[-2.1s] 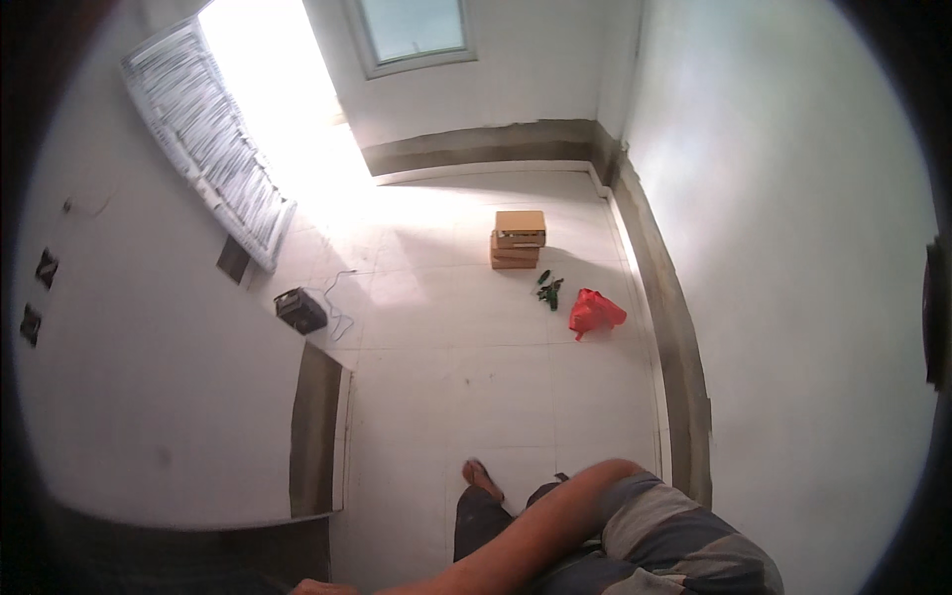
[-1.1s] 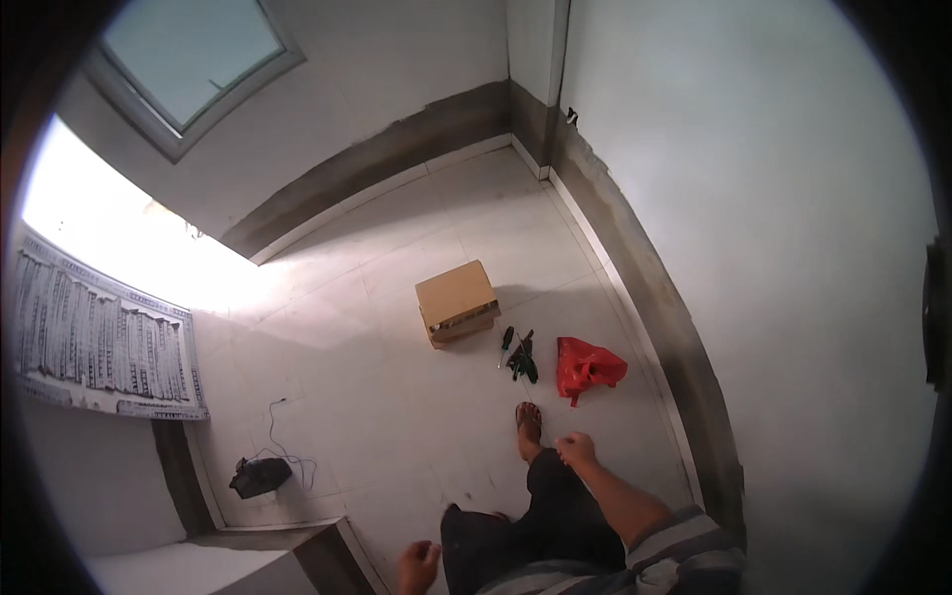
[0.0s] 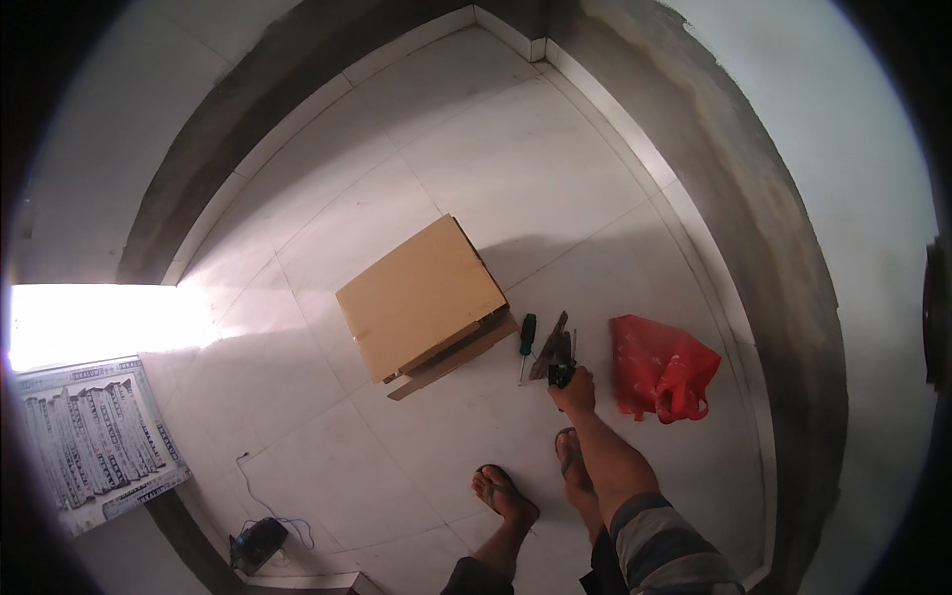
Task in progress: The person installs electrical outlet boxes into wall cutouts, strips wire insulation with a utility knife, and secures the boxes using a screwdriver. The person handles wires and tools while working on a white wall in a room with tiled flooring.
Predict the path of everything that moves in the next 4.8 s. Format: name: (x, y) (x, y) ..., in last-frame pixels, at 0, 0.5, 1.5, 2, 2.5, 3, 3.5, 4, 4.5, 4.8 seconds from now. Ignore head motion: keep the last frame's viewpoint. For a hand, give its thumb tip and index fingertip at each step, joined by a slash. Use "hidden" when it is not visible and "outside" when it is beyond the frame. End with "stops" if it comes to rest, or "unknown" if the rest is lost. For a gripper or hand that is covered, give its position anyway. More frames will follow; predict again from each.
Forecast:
left hand: (493, 472)/(482, 474) (492, 478)/(493, 473) outside outside outside unknown
right hand: (553, 388)/(580, 370) (539, 374)/(544, 364) (561, 525)/(552, 514) unknown

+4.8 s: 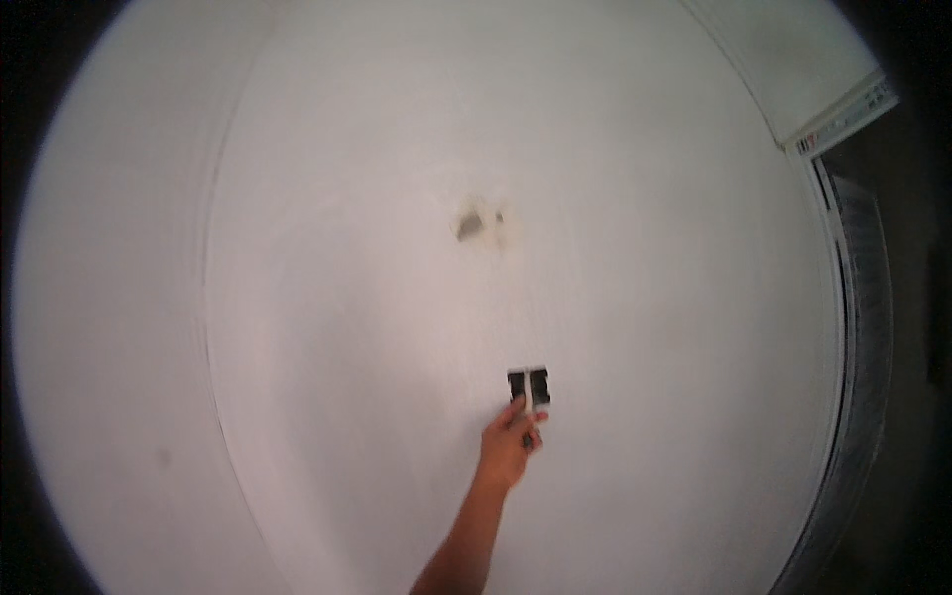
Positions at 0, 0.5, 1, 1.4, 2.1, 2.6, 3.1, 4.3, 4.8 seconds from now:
utility knife: hidden hidden outside (597, 467) (573, 428) (552, 392) (552, 393) (570, 451) (574, 474)
white electrical cable: (528, 402) (537, 399) (525, 407) (527, 405) (530, 408) (528, 393) (530, 391) (545, 414) (547, 421)
left hand: (537, 413)/(530, 398) (551, 418)/(554, 416) (533, 422)/(542, 420) (537, 428)/(552, 430) (539, 437)/(559, 439) (539, 440)/(559, 431) (539, 443)/(556, 428) (553, 450)/(563, 426) (485, 438)/(483, 419)
right hand: outside outside outside (588, 445)/(588, 449) (549, 384)/(558, 395) (546, 393)/(557, 401) (550, 392)/(563, 394) (545, 397)/(560, 411) (548, 424)/(562, 431)

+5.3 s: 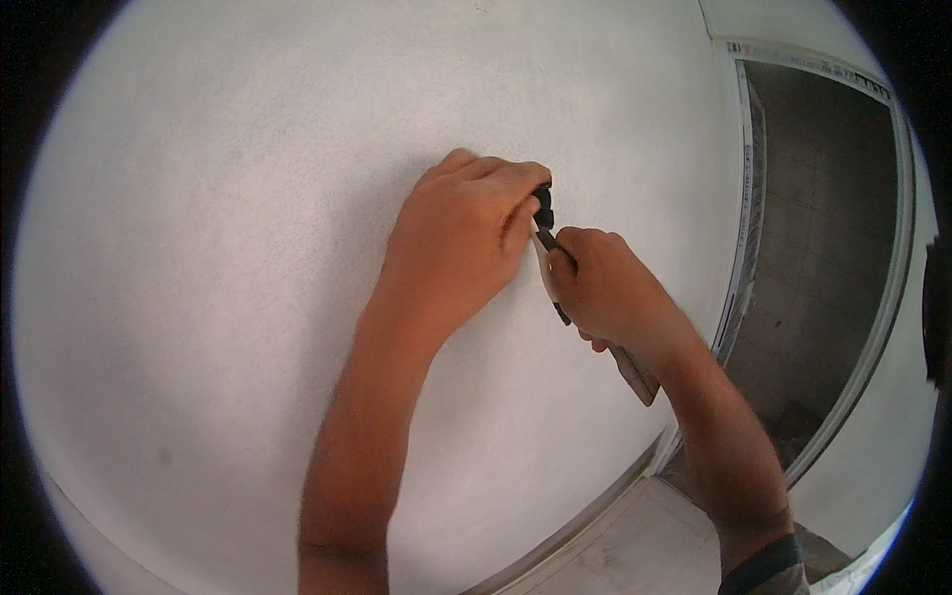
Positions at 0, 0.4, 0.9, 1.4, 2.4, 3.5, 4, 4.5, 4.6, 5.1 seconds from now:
utility knife: (607, 339) (590, 334) (568, 304) (565, 291) (576, 312) (565, 321) stops
white electrical cable: (543, 260) (535, 264) (530, 272) (534, 269) (544, 277) (528, 296) (490, 207) (481, 202) stops
left hand: (527, 202)/(539, 175) (514, 225)/(522, 219) (514, 244)/(515, 231) (519, 240)/(516, 225) (525, 250)/(514, 234) (530, 273)/(512, 245) (530, 290)/(533, 285) (532, 290)/(534, 280) (537, 282)/(537, 278) (533, 304)/(540, 285)
right hand: (564, 258)/(564, 287) (557, 271)/(559, 287) (554, 290)/(560, 299) (556, 291)/(566, 296) (573, 320)/(582, 328) (569, 341)/(579, 332) (564, 340)/(573, 329) (563, 343)/(571, 328) stops

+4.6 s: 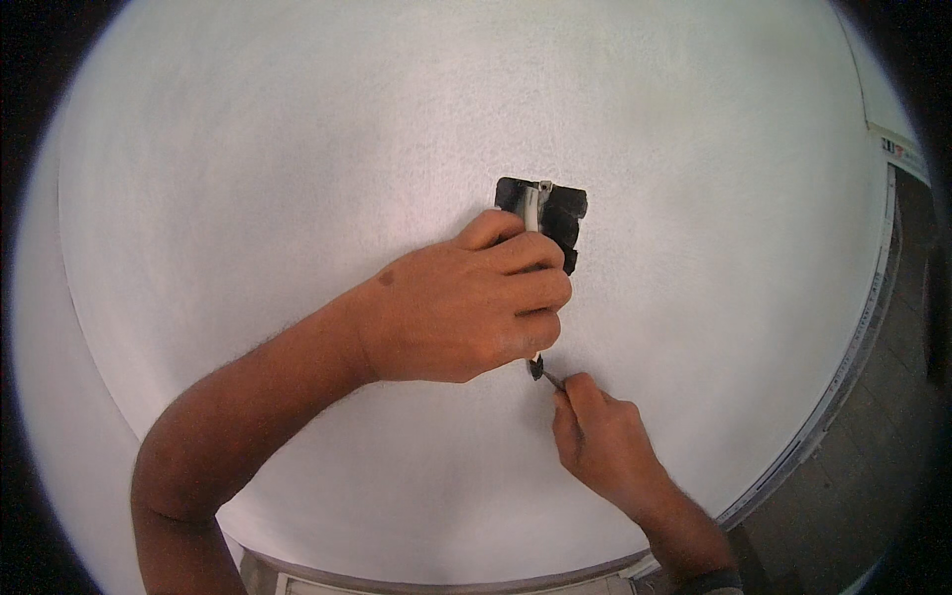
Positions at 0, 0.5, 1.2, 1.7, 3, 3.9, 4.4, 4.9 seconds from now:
utility knife: (559, 385) (560, 384) (559, 381) (560, 386) (547, 387) (608, 413) (587, 394) (621, 369)
white electrical cable: (531, 220) (529, 225) (534, 216) (537, 222) (520, 225) (524, 276) (517, 280) (546, 271)
left hand: (531, 334)/(533, 330) (521, 356)/(532, 339) (529, 347)/(538, 328) (536, 338)/(536, 333) (513, 355)/(530, 334) (545, 361)/(541, 356) (518, 366)/(518, 345) (542, 336)/(544, 305)
right hand: (553, 413)/(569, 402) (554, 406)/(566, 394) (559, 402)/(572, 399) (561, 407)/(572, 402) (553, 412)/(561, 409) (571, 381)/(568, 381) (531, 376)/(543, 380) (574, 322)/(568, 332)

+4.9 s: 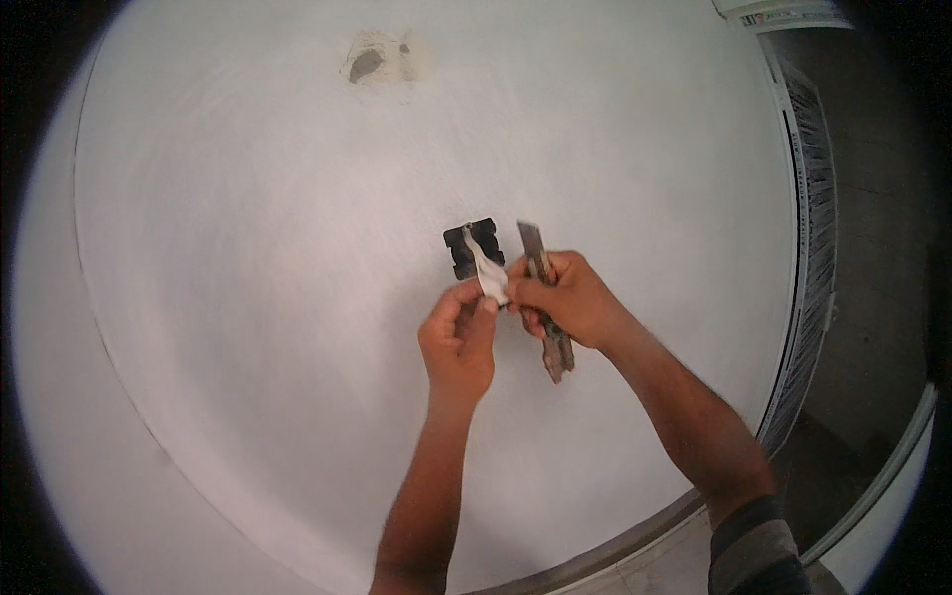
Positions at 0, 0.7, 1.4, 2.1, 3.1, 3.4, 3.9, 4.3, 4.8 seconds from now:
utility knife: (546, 300) (473, 262) (507, 264) (476, 271) (634, 474) (585, 313) (524, 256) stops
white electrical cable: (486, 269) (428, 203) (478, 186) (449, 185) (461, 191) stops
white cable sheath strip with black taped end: hidden (466, 264) (492, 270) (499, 291) (473, 242) (463, 249) (463, 251) (460, 255) (460, 295)
left hand: (494, 301)/(491, 287) (420, 162)/(431, 172) (488, 189)/(473, 183) (459, 181)/(455, 183) (479, 265)/(462, 259) (465, 274)/(454, 258) (465, 276)/(458, 264) (463, 278)/(458, 269) (462, 294)/(458, 293)
right hand: (506, 287)/(509, 294) (480, 277)/(490, 274) (493, 278)/(497, 250) (499, 285)/(487, 262) (634, 493)/(624, 474) (609, 341)/(591, 297) (548, 282)/(530, 243) (543, 275)/(520, 240) (542, 280)/(521, 246)

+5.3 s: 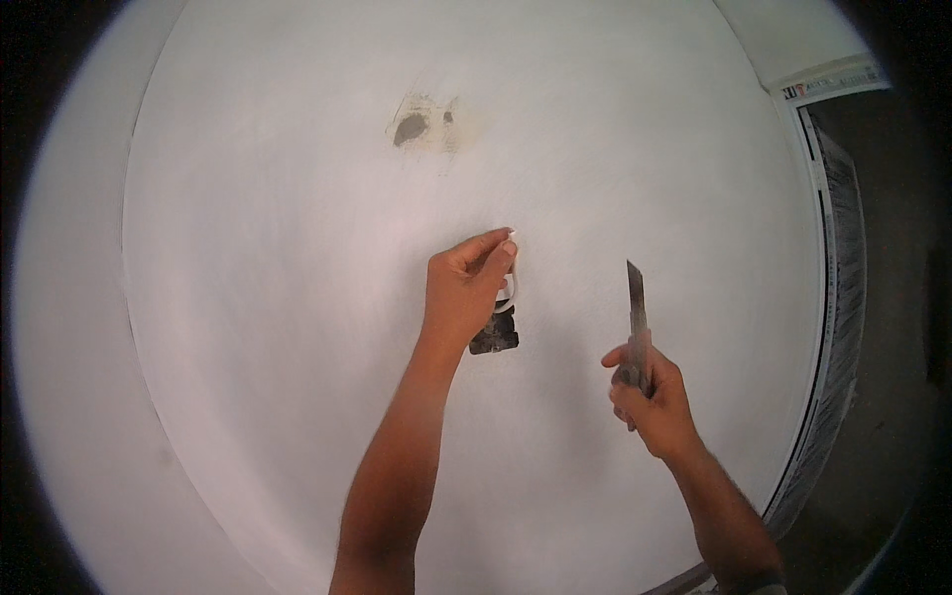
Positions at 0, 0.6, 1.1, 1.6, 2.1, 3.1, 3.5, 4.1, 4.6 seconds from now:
utility knife: (638, 342) (553, 286) (557, 291) (544, 292) (536, 311) (540, 320) (524, 331) (543, 322) (518, 337)
white electrical cable: (513, 274) (516, 312) (510, 327) (498, 326) (470, 322) (474, 327) (465, 335) (473, 327) (457, 338)
left hand: (506, 247)/(506, 244) (502, 318)/(507, 310) (508, 339)/(510, 325) (507, 342)/(508, 324) (479, 334)/(482, 325) (472, 339)/(477, 327) (465, 339)/(467, 332) (473, 337)/(480, 331) (463, 335)/(466, 330)
right hand: (611, 382)/(608, 369) (515, 317)/(516, 322) (524, 329)/(527, 332) (513, 336)/(529, 339) (491, 336)/(500, 335) (486, 338)/(492, 332) (479, 345)/(483, 337) (486, 343)/(491, 335) (476, 343)/(482, 334)

